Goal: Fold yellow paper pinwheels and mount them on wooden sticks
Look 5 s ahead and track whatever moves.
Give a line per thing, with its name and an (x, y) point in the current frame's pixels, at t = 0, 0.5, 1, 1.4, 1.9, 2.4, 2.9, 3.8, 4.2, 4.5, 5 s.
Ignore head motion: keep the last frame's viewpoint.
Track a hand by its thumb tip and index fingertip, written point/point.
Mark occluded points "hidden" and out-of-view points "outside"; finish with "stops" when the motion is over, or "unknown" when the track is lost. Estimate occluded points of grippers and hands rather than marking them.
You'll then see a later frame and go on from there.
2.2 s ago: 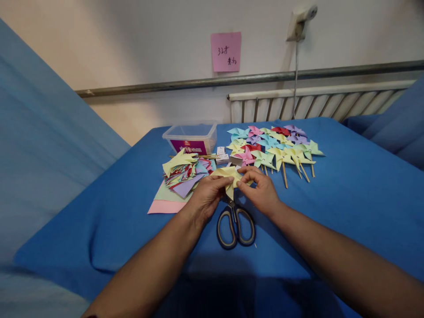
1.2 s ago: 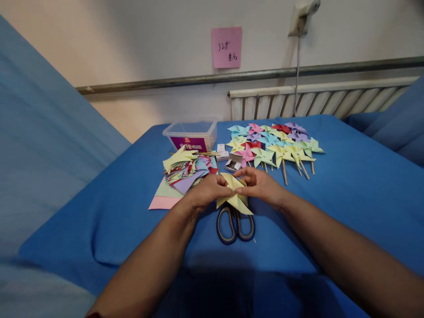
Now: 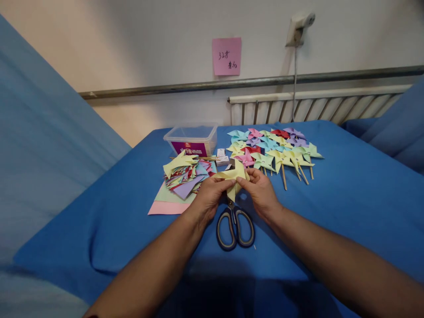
yellow paper pinwheel: (235, 178) (228, 178) (228, 177) (231, 177) (232, 180) (233, 181) (234, 182) (235, 182) (235, 185) (237, 183) (219, 167)
left hand: (240, 182)/(238, 180) (229, 177)/(229, 172) (228, 179)/(231, 170) (236, 182)/(234, 178) (236, 183)/(235, 178) (237, 186)/(238, 179) (239, 186)/(238, 179) (240, 188)/(240, 180) (239, 190)/(241, 181) (241, 187)/(240, 181) (221, 170)/(217, 168)
right hand: (236, 177)/(243, 173) (243, 175)/(249, 167) (232, 190)/(231, 190) (238, 185)/(241, 189) (239, 185)/(240, 188) (239, 186)/(242, 189) (240, 186)/(243, 189) (239, 187)/(244, 192) (238, 183)/(244, 173) (236, 183)/(242, 173) (246, 170)/(247, 169)

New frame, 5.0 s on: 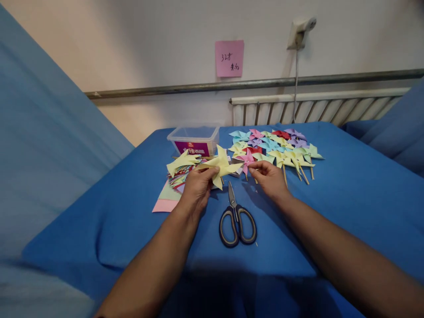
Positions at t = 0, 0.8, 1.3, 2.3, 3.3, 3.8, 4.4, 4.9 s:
right hand: (248, 169)/(249, 168) (232, 176)/(234, 177) (232, 177)/(230, 176) (229, 174)/(220, 169) (244, 187)/(242, 189) (242, 192)/(243, 195) (243, 192)/(243, 194) (238, 185)/(236, 186)

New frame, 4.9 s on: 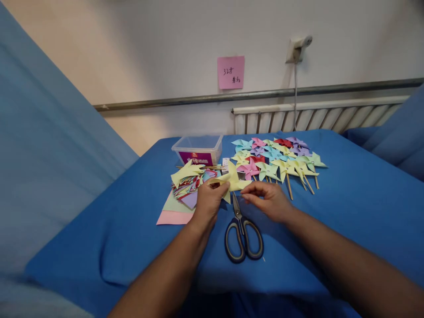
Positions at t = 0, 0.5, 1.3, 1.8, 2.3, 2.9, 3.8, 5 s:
yellow paper pinwheel: (233, 181) (239, 184) (240, 185) (240, 185) (240, 186) (241, 183) (244, 186) (244, 188)
left hand: (232, 183)/(228, 182) (243, 188)/(236, 189) (243, 190)/(237, 190) (243, 190)/(237, 190) (244, 190)/(238, 189) (243, 191)/(238, 191) (242, 194)/(241, 191) (243, 190)/(242, 188)
right hand: (244, 196)/(242, 197) (247, 188)/(245, 190) (246, 189)/(244, 192) (247, 189)/(244, 191) (247, 189)/(244, 191) (246, 189)/(244, 191) (244, 191)/(244, 189) (244, 192)/(243, 186)

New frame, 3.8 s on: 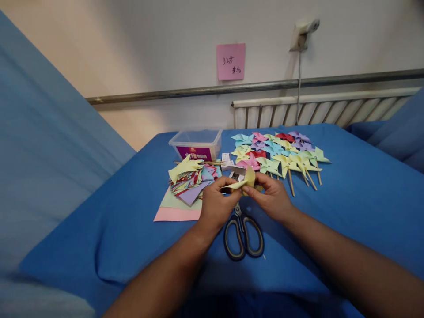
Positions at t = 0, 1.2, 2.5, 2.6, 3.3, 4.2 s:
left hand: (241, 191)/(240, 187) (243, 187)/(242, 185) (244, 187)/(243, 186) (245, 188)/(243, 184) (246, 189)/(238, 183) (241, 192)/(249, 181)
right hand: (243, 188)/(243, 186) (244, 189)/(243, 182) (243, 187)/(243, 183) (243, 186)/(243, 182) (241, 187)/(240, 182) (247, 179)/(248, 180)

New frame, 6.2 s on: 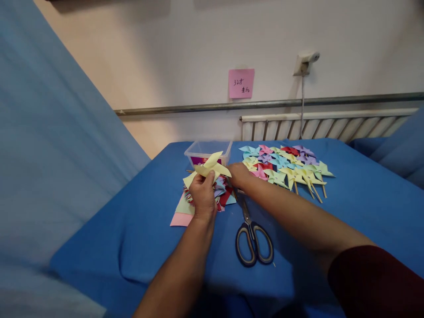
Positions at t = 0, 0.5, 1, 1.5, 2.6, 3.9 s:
yellow paper pinwheel: (212, 167) (214, 166) (232, 173) (241, 180) (250, 182) (251, 183)
wooden stick: hidden (238, 183) (246, 220) (259, 224) (260, 220) (259, 221)
left hand: (214, 171)/(212, 169) (217, 170)/(214, 169) (237, 177)/(233, 174) (245, 184)/(242, 182) (252, 188)/(250, 190) (254, 189)/(251, 191)
right hand: (227, 179)/(226, 175) (250, 204)/(245, 201) (236, 210)/(240, 209) (252, 195)/(248, 199) (254, 193)/(254, 199) (254, 196)/(255, 200)

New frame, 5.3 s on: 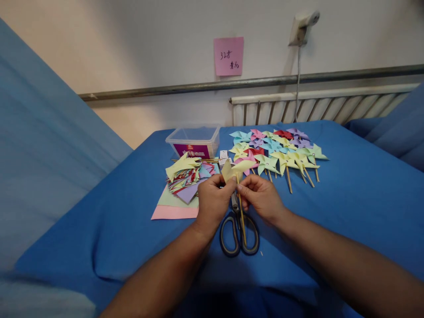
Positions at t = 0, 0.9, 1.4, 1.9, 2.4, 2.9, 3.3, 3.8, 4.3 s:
yellow paper pinwheel: (236, 171) (244, 170) (239, 179) (237, 179) (231, 176) (237, 179) (238, 180) (239, 182) (240, 184)
wooden stick: (242, 211) (246, 207) (246, 217) (243, 216) (238, 219) (240, 223) stops
left hand: (236, 178)/(235, 187) (226, 168)/(229, 167) (239, 177)/(235, 174) (238, 178)/(237, 174) (233, 173)/(233, 171) (239, 178)/(239, 175) (239, 178)/(239, 176) (241, 180)/(241, 178) (242, 182)/(242, 182)
right hand: (233, 186)/(241, 190) (242, 175)/(242, 179) (235, 187)/(234, 188) (234, 187)/(236, 189) (239, 184)/(238, 181) (243, 180)/(241, 178) (246, 174)/(244, 181) (251, 170)/(245, 174) (248, 172)/(248, 179)

